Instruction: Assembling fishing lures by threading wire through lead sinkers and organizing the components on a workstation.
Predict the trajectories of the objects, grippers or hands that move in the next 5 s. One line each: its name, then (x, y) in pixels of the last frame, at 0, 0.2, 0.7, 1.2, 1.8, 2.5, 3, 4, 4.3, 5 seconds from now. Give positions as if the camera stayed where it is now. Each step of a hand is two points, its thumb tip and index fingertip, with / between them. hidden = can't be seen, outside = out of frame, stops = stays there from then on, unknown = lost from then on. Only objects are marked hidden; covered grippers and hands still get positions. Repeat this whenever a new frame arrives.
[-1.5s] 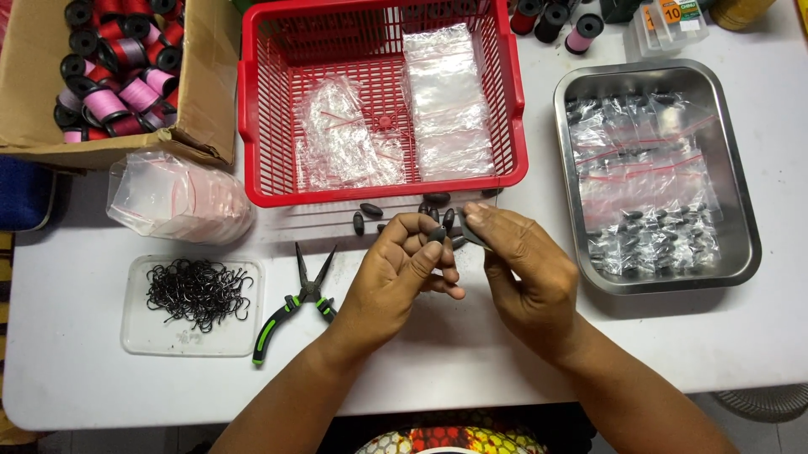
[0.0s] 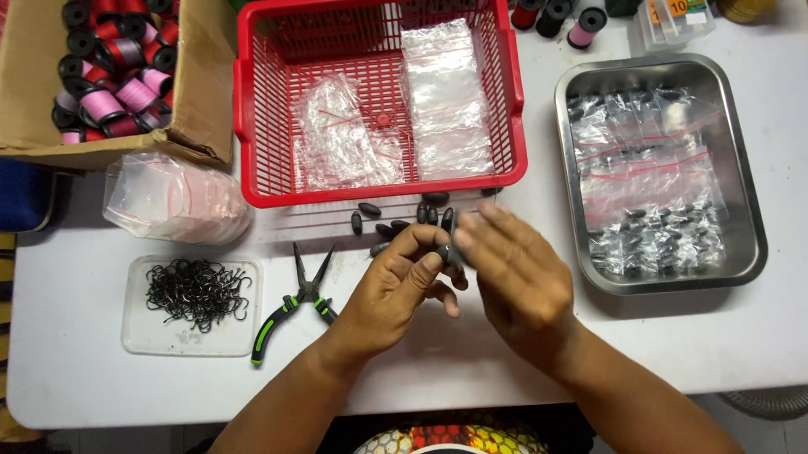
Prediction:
small gray sandpaper piece: (458, 245) (453, 258) (468, 241) (464, 241) (448, 272) (470, 242) (453, 248) (457, 242) (445, 259) (451, 258)
left hand: (437, 259)/(458, 253) (437, 259)/(458, 253) (439, 262)/(458, 261) (435, 260)/(455, 257) (430, 258)/(461, 256) (426, 249)/(436, 243) (447, 253)/(454, 243) (450, 257)/(451, 238) (449, 264)/(453, 241) (447, 265)/(452, 248)
right hand: (480, 259)/(462, 236) (478, 267)/(456, 249) (487, 247)/(470, 226) (482, 250)/(469, 229) (469, 283)/(449, 264) (492, 248)/(473, 229) (469, 258)/(446, 239) (474, 246)/(447, 230) (465, 273)/(443, 247) (447, 282)/(436, 263)

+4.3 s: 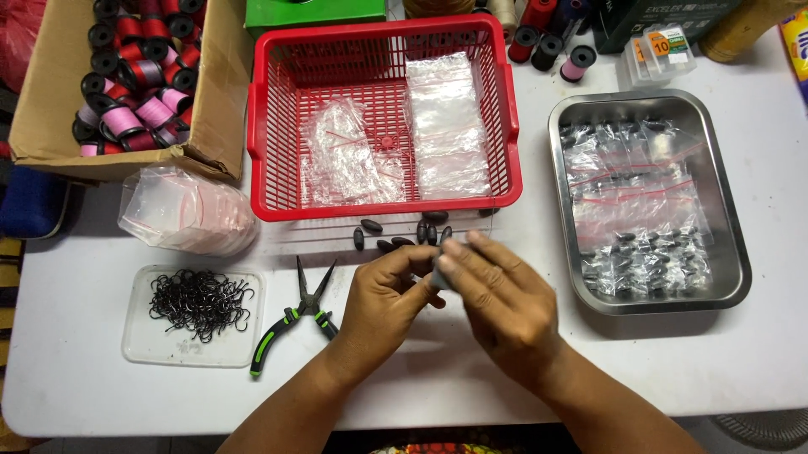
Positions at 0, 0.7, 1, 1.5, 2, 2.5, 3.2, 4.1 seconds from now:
small gray sandpaper piece: (443, 272) (449, 272) (447, 271) (447, 273) (465, 252) (457, 260) (460, 257) (446, 266)
right hand: (462, 286)/(442, 261) (445, 295)/(435, 276) (449, 286)/(439, 267) (457, 286)/(443, 269) (488, 258)/(468, 236) (475, 269)/(457, 247) (478, 268)/(461, 244) (463, 277)/(445, 255)

